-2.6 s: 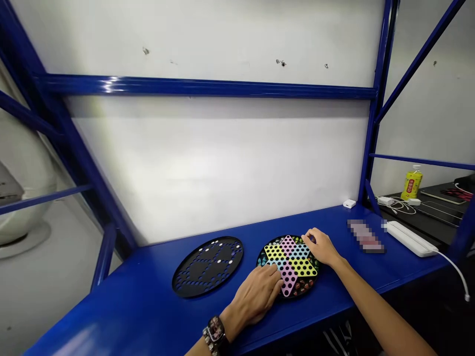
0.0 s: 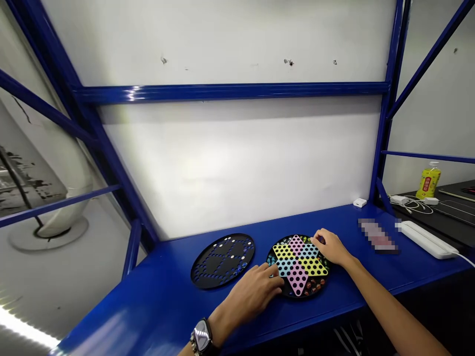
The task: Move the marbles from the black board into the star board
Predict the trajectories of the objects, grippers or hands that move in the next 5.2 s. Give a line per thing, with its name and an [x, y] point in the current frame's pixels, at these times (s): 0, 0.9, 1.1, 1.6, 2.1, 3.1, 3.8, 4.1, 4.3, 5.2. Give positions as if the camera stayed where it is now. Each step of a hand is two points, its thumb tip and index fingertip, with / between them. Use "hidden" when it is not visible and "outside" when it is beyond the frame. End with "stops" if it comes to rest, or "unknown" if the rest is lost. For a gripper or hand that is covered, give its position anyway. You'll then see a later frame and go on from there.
left hand: [280, 288]/[283, 291] [287, 293]/[290, 293] [287, 294]/[290, 294] [286, 283]/[284, 279] [292, 291]/[290, 292] [276, 270]/[278, 268] [280, 282]/[278, 279] [276, 283]/[275, 280] [277, 284]/[283, 280] [275, 257]/[273, 254]

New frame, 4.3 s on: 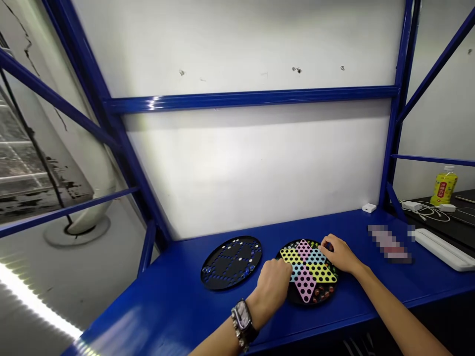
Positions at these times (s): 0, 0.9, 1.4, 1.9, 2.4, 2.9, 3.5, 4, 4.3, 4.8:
left hand: [286, 289]/[291, 285] [283, 261]/[281, 258] unknown

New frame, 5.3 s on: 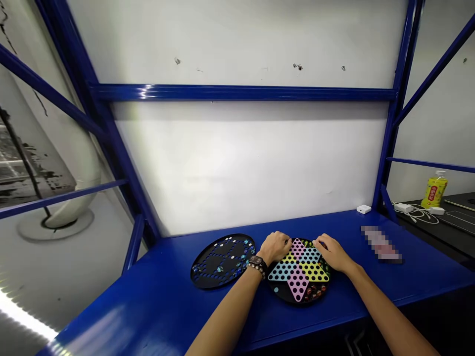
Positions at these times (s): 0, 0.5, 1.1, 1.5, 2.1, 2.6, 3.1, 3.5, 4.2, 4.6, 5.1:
left hand: [290, 238]/[285, 251] [291, 236]/[286, 248] [252, 237]/[246, 248] [282, 239]/[284, 239] [294, 244]/[290, 248] [292, 240]/[288, 250] [285, 235]/[281, 247] [289, 238]/[281, 247] [293, 240]/[280, 249] [278, 228]/[269, 246] [255, 233]/[251, 245]

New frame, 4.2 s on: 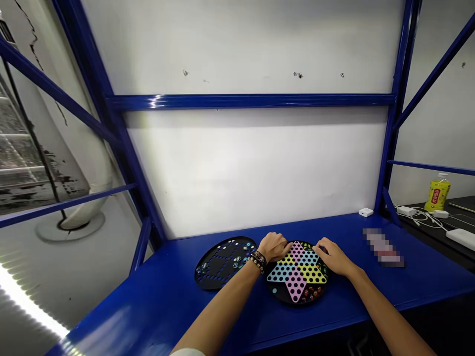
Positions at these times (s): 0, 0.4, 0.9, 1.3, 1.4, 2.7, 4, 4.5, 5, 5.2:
left hand: [295, 243]/[282, 252] [280, 231]/[272, 249] [257, 236]/[254, 247] [271, 247]/[267, 259] [274, 250]/[269, 262] [312, 311]/[309, 307] [249, 246]/[245, 259] [299, 295]/[298, 292] [301, 313]/[293, 306] [299, 314]/[291, 309]
right hand: [314, 245]/[318, 256] [313, 246]/[317, 255] [314, 246]/[317, 256] [317, 253]/[320, 257] [318, 255]/[320, 258] [320, 265]/[336, 274] stops

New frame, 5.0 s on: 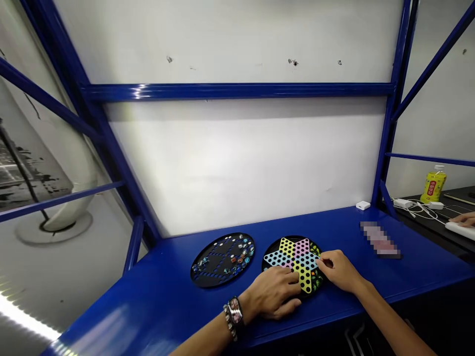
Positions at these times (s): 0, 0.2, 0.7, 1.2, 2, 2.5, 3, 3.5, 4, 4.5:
left hand: [299, 307]/[291, 301] [297, 308]/[288, 304] [296, 300]/[285, 300] [301, 313]/[286, 298] [296, 294]/[279, 290] [268, 249]/[259, 265] [275, 292]/[266, 293] [242, 256]/[244, 260] [248, 258]/[245, 264] [245, 254]/[244, 257]
right hand: [317, 259]/[332, 268] [317, 260]/[332, 268] [317, 260]/[331, 269] [317, 260]/[330, 269] [317, 261]/[329, 270] [316, 262]/[328, 271] [317, 263]/[327, 272] [316, 263]/[326, 272] [316, 262]/[326, 272] [304, 281]/[307, 278]

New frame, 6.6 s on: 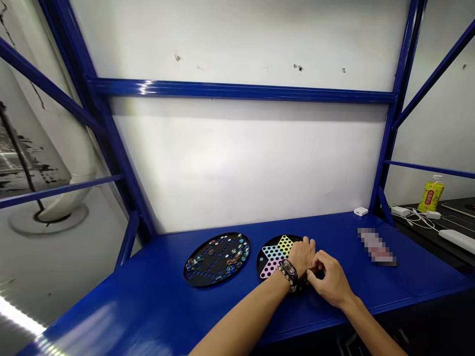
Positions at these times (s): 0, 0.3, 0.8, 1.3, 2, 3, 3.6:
right hand: [310, 269]/[316, 273] [314, 261]/[321, 271] [316, 258]/[324, 271] [314, 259]/[323, 272] [312, 259]/[323, 273] [324, 252]/[319, 254] [319, 255]/[316, 265]

